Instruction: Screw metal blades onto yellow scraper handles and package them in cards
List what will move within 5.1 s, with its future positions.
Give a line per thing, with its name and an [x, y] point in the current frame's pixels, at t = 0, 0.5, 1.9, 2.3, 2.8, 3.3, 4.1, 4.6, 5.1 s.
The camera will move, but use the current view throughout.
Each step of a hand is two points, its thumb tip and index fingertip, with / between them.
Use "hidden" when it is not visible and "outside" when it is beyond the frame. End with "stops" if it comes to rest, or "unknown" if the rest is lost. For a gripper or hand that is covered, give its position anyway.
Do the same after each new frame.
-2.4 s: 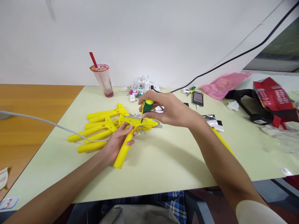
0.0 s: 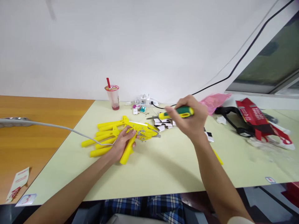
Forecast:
green and yellow screwdriver: [174, 113] [189, 118] [196, 124] [188, 125] [181, 123] [183, 125] [186, 126] stops
yellow scraper handle: [130, 144] [146, 130] [129, 99] [137, 112] [155, 112] [162, 119] [160, 117] [164, 118] [166, 124]
black and white packaging card: hidden hidden hidden [176, 123] [165, 129] [169, 132] [169, 129] [173, 130] [170, 133]
left hand: [138, 132]/[134, 129] [154, 123]/[150, 111] [129, 83]/[129, 78] [136, 90]/[136, 85] [156, 97]/[145, 99] [163, 107]/[153, 109] [156, 105]/[152, 110] [161, 110]/[155, 113] [163, 119]/[157, 121]
right hand: [166, 107]/[176, 111] [190, 114]/[185, 119] [186, 118]/[190, 122] [181, 119]/[185, 123] [172, 124]/[177, 126] [174, 122]/[179, 125] [177, 121]/[183, 126] [180, 120]/[186, 126] [175, 122]/[183, 127]

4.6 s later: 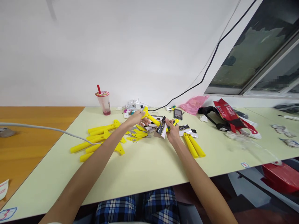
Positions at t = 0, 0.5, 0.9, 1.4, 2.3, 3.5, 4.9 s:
green and yellow screwdriver: [174, 124] [172, 123] [163, 123] [163, 124] [162, 126] [160, 125] [190, 140]
yellow scraper handle: [152, 118] [154, 124] [151, 121] [149, 116] [158, 137] [152, 130] [185, 145]
black and white packaging card: [161, 129] [159, 131] [156, 126] [152, 122] [151, 124] [142, 119] [182, 130]
left hand: [149, 111]/[144, 115] [151, 119]/[146, 122] [147, 110]/[144, 116] [145, 107]/[142, 112] [155, 120]/[151, 117] [143, 113]/[141, 117] [171, 138]/[177, 137]
right hand: [166, 119]/[172, 124] [162, 121]/[169, 126] [157, 123]/[158, 126] [158, 124]/[159, 126] [153, 132]/[160, 130] [154, 134]/[160, 130] [182, 144]/[189, 146]

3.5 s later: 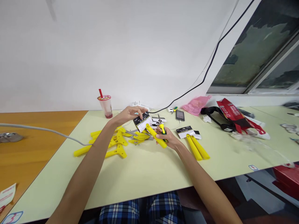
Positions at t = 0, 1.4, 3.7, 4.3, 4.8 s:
green and yellow screwdriver: [162, 127] [193, 141] [115, 132] [154, 129] [160, 118]
yellow scraper handle: [153, 133] [185, 148] [188, 146] stops
black and white packaging card: [143, 122] [183, 132] [179, 134] stops
yellow scraper handle: hidden hidden hidden [130, 140] [143, 133]
left hand: [143, 116]/[142, 120] [173, 140]/[179, 138] unknown
right hand: [155, 136]/[161, 132] [185, 146]/[192, 148] [111, 142]/[115, 136] [141, 133]/[152, 132] [147, 121]/[156, 124]

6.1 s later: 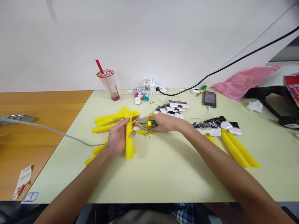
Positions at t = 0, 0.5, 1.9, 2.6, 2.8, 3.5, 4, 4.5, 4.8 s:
green and yellow screwdriver: [149, 123] [152, 121] [161, 113] [154, 122] [154, 123] [155, 129] [171, 100] [164, 109] [150, 122]
yellow scraper handle: [129, 133] [139, 144] [142, 146] [143, 150] [142, 150] [144, 155] [142, 151] [143, 154] [147, 167]
small yellow clamp plate: hidden hidden [168, 123] [157, 133] [158, 134] [159, 141] hidden hidden hidden
left hand: [130, 117]/[132, 117] [143, 128]/[147, 129] [149, 132]/[150, 135] [153, 136]/[154, 136] [153, 135]/[155, 136] [156, 138]/[159, 141] [151, 135]/[153, 142] [155, 140]/[156, 145] [166, 155]/[166, 158]
right hand: [151, 132]/[154, 128] [154, 127]/[154, 127] [158, 121]/[163, 119] [152, 130]/[163, 130] [152, 133]/[162, 133] [154, 140]/[165, 134] [162, 108]/[175, 109] [164, 119]/[167, 116] [153, 133]/[153, 129]

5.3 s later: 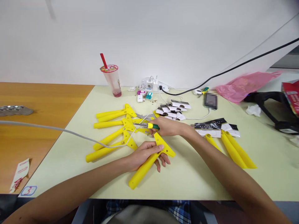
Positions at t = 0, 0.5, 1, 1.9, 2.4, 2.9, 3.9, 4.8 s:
green and yellow screwdriver: [150, 126] [153, 124] [163, 128] [167, 125] [167, 128] [166, 127] [153, 131] [155, 128]
yellow scraper handle: [149, 162] [149, 162] [150, 163] [150, 162] [151, 163] [150, 164] [149, 170] [148, 166]
left hand: [165, 145]/[167, 156] [165, 146]/[167, 155] [166, 147]/[165, 156] [165, 146]/[164, 154] [167, 147]/[166, 155] [167, 147]/[166, 155] [169, 157]/[169, 166] [167, 152]/[167, 160]
right hand: [155, 133]/[154, 133] [157, 131]/[156, 131] [160, 132]/[161, 132] [161, 130]/[167, 131] [158, 139]/[169, 137] [157, 140]/[166, 135] [148, 134]/[152, 137] [152, 133]/[153, 135]

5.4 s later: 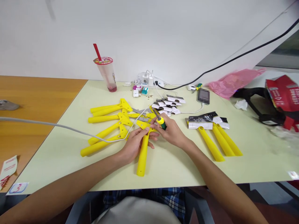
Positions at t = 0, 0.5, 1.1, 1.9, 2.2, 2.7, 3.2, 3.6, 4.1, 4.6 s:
green and yellow screwdriver: [160, 120] [162, 120] [163, 120] [172, 114] [174, 113] [180, 109] [165, 114] stops
yellow scraper handle: [144, 147] [144, 146] [145, 148] [145, 131] [149, 122] [140, 126] [127, 126] [121, 124] [125, 129] [126, 129]
left hand: [152, 128]/[154, 131] [152, 127]/[153, 131] [154, 128]/[155, 133] [152, 128]/[142, 109] [147, 128]/[160, 117] [150, 116]/[145, 106] [134, 116]/[133, 104] [127, 114]/[126, 104] [131, 118]/[129, 108] [133, 119]/[130, 108]
right hand: [153, 124]/[156, 125] [152, 129]/[158, 127] [154, 131]/[161, 126] [157, 122]/[168, 118] [159, 120]/[169, 117] [170, 107]/[169, 114] [164, 116]/[164, 116] [167, 114]/[169, 114] stops

